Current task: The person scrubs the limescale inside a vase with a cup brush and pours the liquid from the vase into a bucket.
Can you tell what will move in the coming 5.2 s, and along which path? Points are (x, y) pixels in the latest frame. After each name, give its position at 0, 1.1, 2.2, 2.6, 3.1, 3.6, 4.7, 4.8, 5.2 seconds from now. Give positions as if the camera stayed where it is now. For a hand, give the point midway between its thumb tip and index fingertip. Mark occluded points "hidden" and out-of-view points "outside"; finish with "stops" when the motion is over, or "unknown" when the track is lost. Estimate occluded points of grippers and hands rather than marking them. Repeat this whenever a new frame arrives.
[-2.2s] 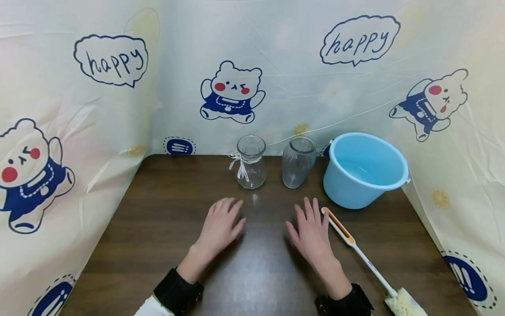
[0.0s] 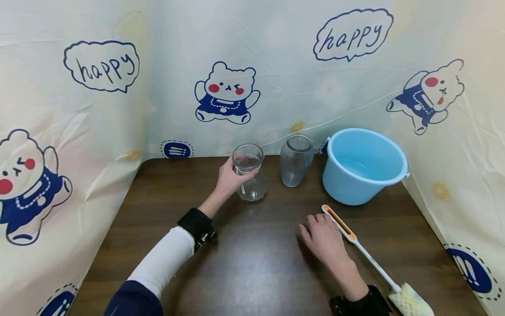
clear glass vase with white ribbon: (250, 174) (272, 216) (273, 221) stops
white and orange cup brush with sponge head: (371, 260) (371, 260) (371, 260) (371, 260) (371, 260) (369, 261) (333, 224) (330, 220) (321, 184)
left hand: (244, 163) (267, 209) (268, 215) (255, 219) (230, 211) (218, 213) (217, 220) stops
right hand: (297, 224) (294, 229) (293, 229) (310, 222) (331, 227) (338, 236) (310, 206) (311, 200) (315, 174)

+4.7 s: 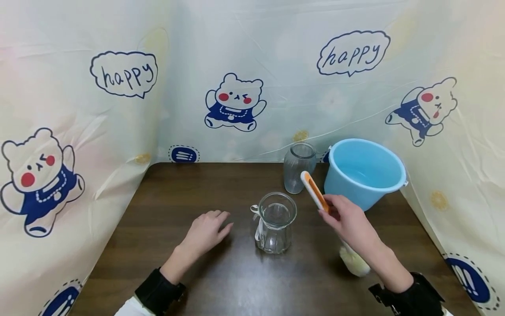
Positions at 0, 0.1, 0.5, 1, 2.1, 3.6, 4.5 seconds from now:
white and orange cup brush with sponge head: (335, 225) (331, 220) (324, 184) (336, 152) (289, 182) (284, 209) (285, 209)
left hand: (223, 221) (223, 221) (223, 222) (224, 223) (221, 223) (246, 217) (267, 214)
right hand: (312, 208) (314, 202) (318, 176) (334, 137) (285, 176) (274, 199) (274, 190)

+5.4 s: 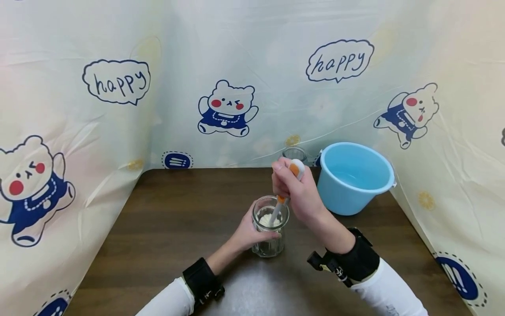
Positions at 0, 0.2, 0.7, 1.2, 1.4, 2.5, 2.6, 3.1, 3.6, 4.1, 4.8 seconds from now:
white and orange cup brush with sponge head: (279, 205) (278, 199) (276, 206) (277, 207) (284, 196) (283, 201) (285, 199) (291, 200) (298, 198) (286, 207) (287, 200)
right hand: (272, 175) (270, 171) (270, 178) (277, 178) (285, 167) (282, 172) (288, 170) (300, 170) (317, 166) (296, 175) (298, 169)

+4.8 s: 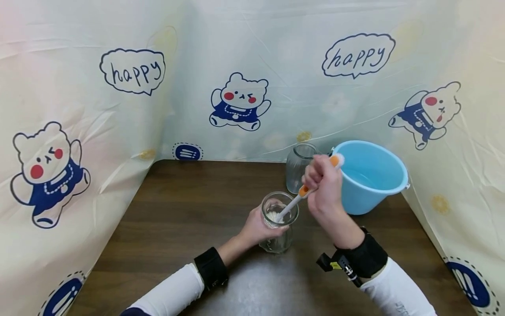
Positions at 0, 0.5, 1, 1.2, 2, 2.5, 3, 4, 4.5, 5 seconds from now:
white and orange cup brush with sponge head: (299, 197) (292, 200) (288, 198) (287, 198) (287, 195) (284, 192) (282, 186) (286, 189) (291, 192) (293, 192)
right hand: (312, 166) (300, 169) (290, 170) (287, 169) (277, 171) (260, 165) (256, 151) (274, 147) (285, 149) (290, 151)

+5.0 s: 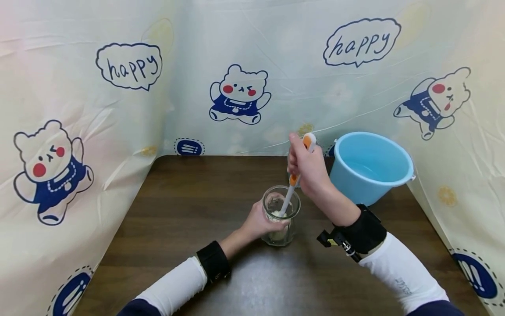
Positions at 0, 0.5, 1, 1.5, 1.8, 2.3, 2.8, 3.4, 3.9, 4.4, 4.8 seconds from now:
white and orange cup brush with sponge head: (292, 187) (293, 186) (298, 183) (299, 177) (293, 185) (291, 185) (288, 187) (285, 187) (276, 186) (283, 184) (288, 179)
right hand: (289, 145) (292, 144) (301, 143) (302, 138) (296, 146) (289, 149) (278, 155) (263, 159) (249, 159) (263, 148) (277, 138)

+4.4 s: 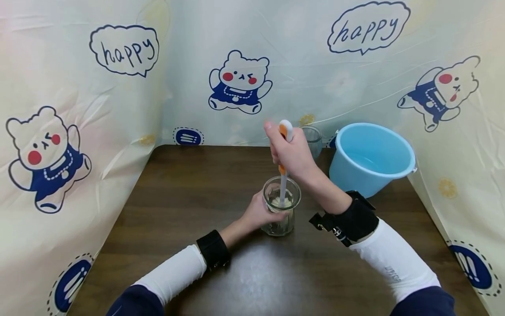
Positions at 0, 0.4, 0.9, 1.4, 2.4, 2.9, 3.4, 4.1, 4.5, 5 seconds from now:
white and orange cup brush with sponge head: (283, 176) (289, 171) (291, 178) (289, 183) (298, 183) (299, 184) (299, 183) (294, 185) (294, 182) (290, 180)
right hand: (264, 139) (278, 128) (287, 135) (288, 144) (310, 149) (308, 156) (304, 154) (293, 154) (290, 151) (279, 150)

